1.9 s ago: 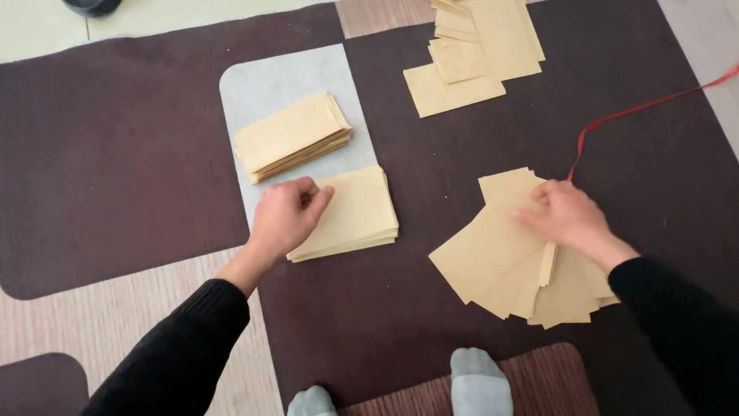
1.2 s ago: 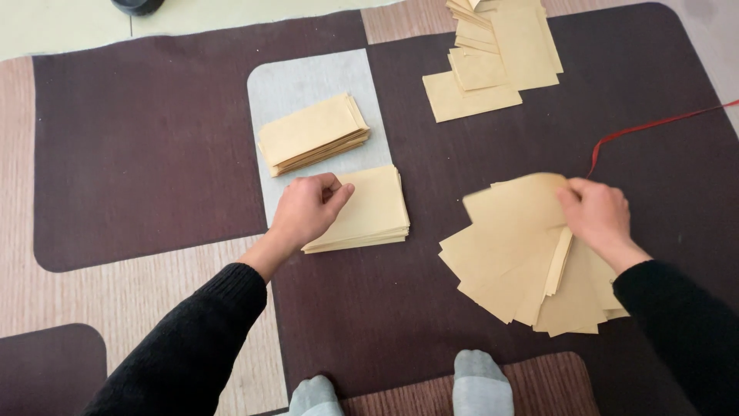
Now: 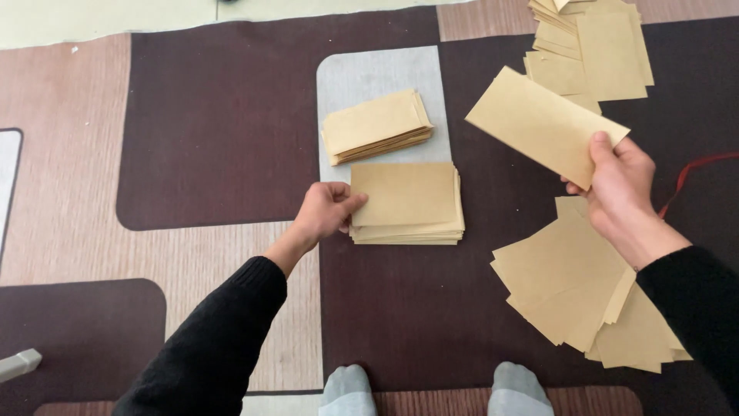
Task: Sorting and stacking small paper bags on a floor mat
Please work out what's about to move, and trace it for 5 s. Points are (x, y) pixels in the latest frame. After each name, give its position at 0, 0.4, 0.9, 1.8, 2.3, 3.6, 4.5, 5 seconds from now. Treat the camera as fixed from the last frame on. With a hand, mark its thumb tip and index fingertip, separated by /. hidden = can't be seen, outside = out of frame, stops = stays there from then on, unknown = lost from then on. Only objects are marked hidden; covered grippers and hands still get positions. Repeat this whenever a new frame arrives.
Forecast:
tan paper bag: (403, 194) (405, 200) (412, 221) hidden hidden hidden hidden hidden
tan paper bag: (546, 127) (503, 143) (449, 177) (410, 195) (410, 195) hidden hidden hidden
tan paper bag: hidden hidden hidden hidden (548, 251) (425, 198) (415, 209) (415, 209)
left hand: (361, 197)/(353, 212) (363, 206)/(351, 220) (377, 172)/(373, 183) (360, 199)/(350, 206) (388, 186)/(372, 201) (378, 201)/(360, 212) (376, 194)/(349, 212) (394, 191)/(373, 206)
right hand: (602, 136)/(586, 138) (554, 148)/(540, 149) (498, 159)/(497, 156) (475, 189)/(492, 199) (559, 249)/(602, 215) (471, 189)/(478, 194) (496, 176)/(509, 182) (554, 252)/(586, 216)

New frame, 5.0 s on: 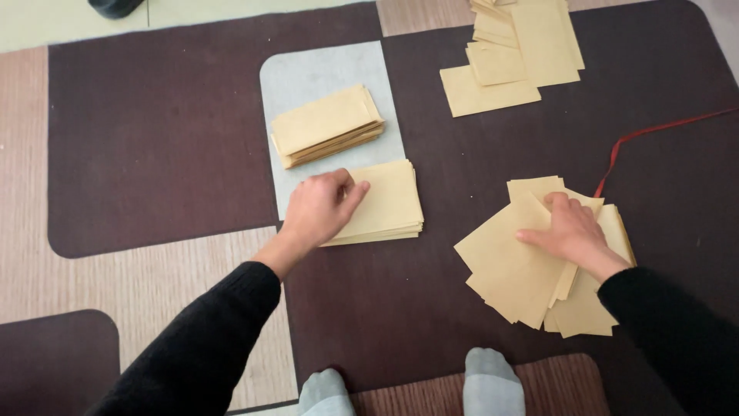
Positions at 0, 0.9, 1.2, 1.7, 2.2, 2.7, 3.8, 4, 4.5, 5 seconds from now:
tan paper bag: (508, 244) (414, 168) (387, 192) (383, 188) (384, 194) (384, 194) (384, 194) hidden hidden hidden
tan paper bag: hidden hidden hidden hidden hidden (538, 263) (418, 175) (382, 187) (375, 174) (380, 200)
left hand: (362, 186)/(343, 203) (360, 181)/(353, 194) (341, 202)/(331, 212) (342, 203)/(324, 217) (345, 180)/(327, 200) (382, 194)/(364, 212) (372, 181)/(364, 190) (339, 192)/(331, 201) (345, 199)/(331, 211) (336, 190)/(321, 212)
right hand: (524, 237)/(552, 200) (463, 166)/(461, 165) (436, 188)/(443, 196) (431, 188)/(445, 197) (537, 196)/(553, 194) (563, 237)/(570, 220) (479, 159)/(483, 149) (441, 178)/(445, 186) (435, 188)/(446, 200) (516, 164)/(546, 141)

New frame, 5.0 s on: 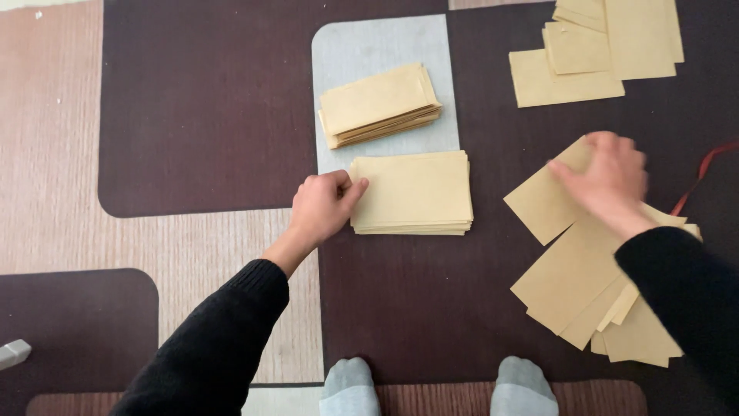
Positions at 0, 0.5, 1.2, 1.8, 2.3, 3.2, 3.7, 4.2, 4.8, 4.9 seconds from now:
tan paper bag: (558, 191) (572, 213) (462, 208) (410, 180) (409, 150) outside outside outside hidden hidden
tan paper bag: hidden hidden hidden hidden hidden (551, 261) (521, 215) (480, 154) (420, 190) (419, 190)
left hand: (361, 184)/(343, 206) (374, 201)/(355, 219) (392, 170)/(382, 182) (366, 185)/(348, 195) (367, 181)/(345, 190) (389, 193)/(371, 197) (461, 213)/(442, 213) (423, 159)/(406, 145) (378, 187)/(357, 197) (378, 188)/(358, 197)
right hand: (557, 165)/(593, 141) (599, 172)/(608, 168) (506, 153)/(502, 152) (462, 183)/(470, 196) (456, 179)/(470, 194) (581, 246)/(595, 225) unknown

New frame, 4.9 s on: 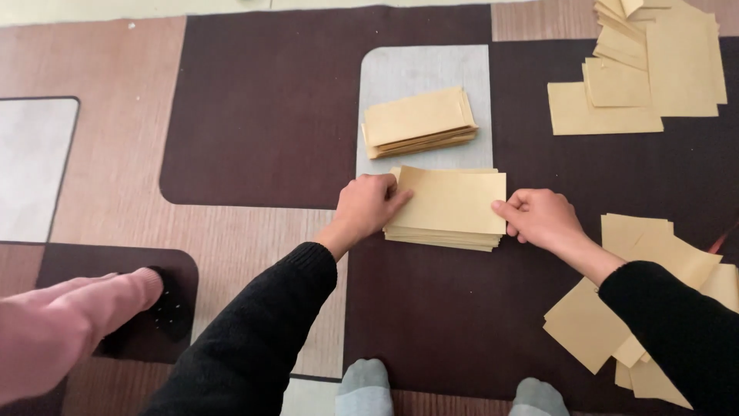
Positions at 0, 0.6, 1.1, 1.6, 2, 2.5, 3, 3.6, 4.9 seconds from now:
tan paper bag: hidden hidden (586, 305) (614, 257) (566, 189) (450, 191) (446, 194) (448, 202) (448, 202)
left hand: (408, 196)/(388, 203) (402, 198)/(381, 203) (434, 203)/(409, 211) (425, 202)/(404, 214) (460, 186)/(449, 194) (398, 192)/(389, 198) (400, 200)/(385, 209) (408, 175)/(394, 185) (432, 202)/(422, 204)
right hand: (499, 210)/(506, 224) (504, 205)/(520, 213) (600, 300)/(633, 256) (674, 253)/(676, 251) (633, 195)/(622, 191) (506, 194)/(510, 204) (498, 199)/(509, 213) (625, 234)/(644, 236) (640, 266)/(646, 260)

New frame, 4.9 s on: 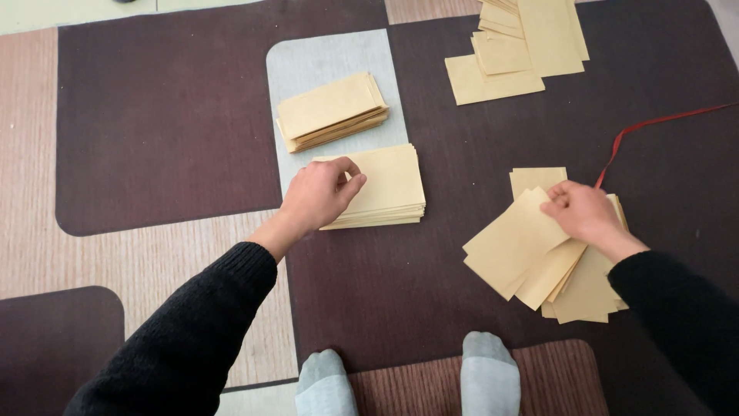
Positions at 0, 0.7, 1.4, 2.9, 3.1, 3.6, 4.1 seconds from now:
tan paper bag: (516, 235) (537, 163) (369, 168) (353, 175) (353, 175) hidden hidden
tan paper bag: (508, 266) (496, 179) (522, 165) (508, 178) (471, 187) (382, 178) (370, 164)
left hand: (359, 179)/(351, 183) (360, 180)/(354, 186) (333, 179)/(319, 193) (355, 166)/(348, 173) (407, 176)/(392, 156) (332, 176)/(327, 181) (330, 175)/(321, 186)
right hand: (548, 208)/(553, 202) (601, 160)/(602, 158) (426, 157)/(433, 167) (505, 154)/(505, 144) (456, 166)/(453, 158) (438, 173)/(442, 175) (424, 163)/(437, 171)

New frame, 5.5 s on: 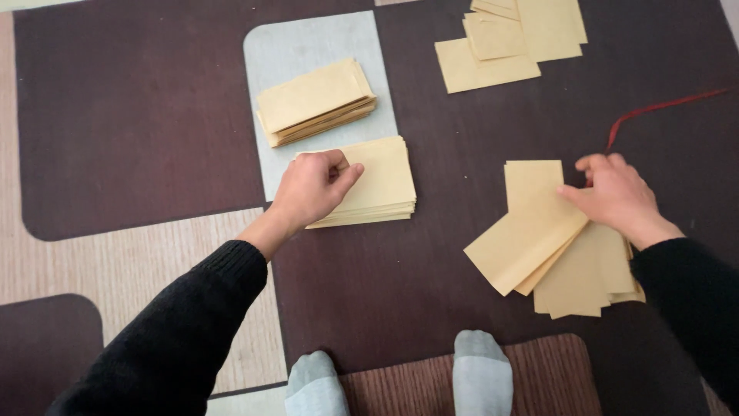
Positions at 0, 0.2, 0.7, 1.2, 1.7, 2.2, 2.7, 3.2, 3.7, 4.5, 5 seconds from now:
bunch of tan paper bags: (527, 240) (527, 244) (533, 206) (413, 143) (424, 124) (452, 98) (420, 101) (407, 118) (469, 95) (439, 91) (408, 107)
tan paper bag: hidden hidden hidden hidden (403, 138) (325, 95) (321, 101) (321, 101) hidden hidden hidden
tan paper bag: hidden hidden hidden hidden hidden hidden hidden (417, 121) (330, 65) (319, 98) (319, 98)
left hand: (356, 169)/(337, 188) (364, 167)/(347, 186) (396, 178)/(386, 180) (411, 175)/(414, 173) (388, 164)/(397, 156) (339, 127)/(332, 124) (400, 144)/(393, 112) (405, 157)/(390, 165) (322, 100)/(329, 80) (363, 114)/(358, 88) (407, 148)/(402, 155)
right hand: (565, 192)/(585, 168) (564, 221)/(588, 195) (587, 174)/(572, 174) (485, 126)/(469, 125) (489, 129)/(476, 126) (521, 133)/(508, 136) (488, 125)/(472, 126) (483, 116)/(470, 114) (530, 128)/(520, 126) (508, 122)/(492, 118) (484, 113)/(472, 108)

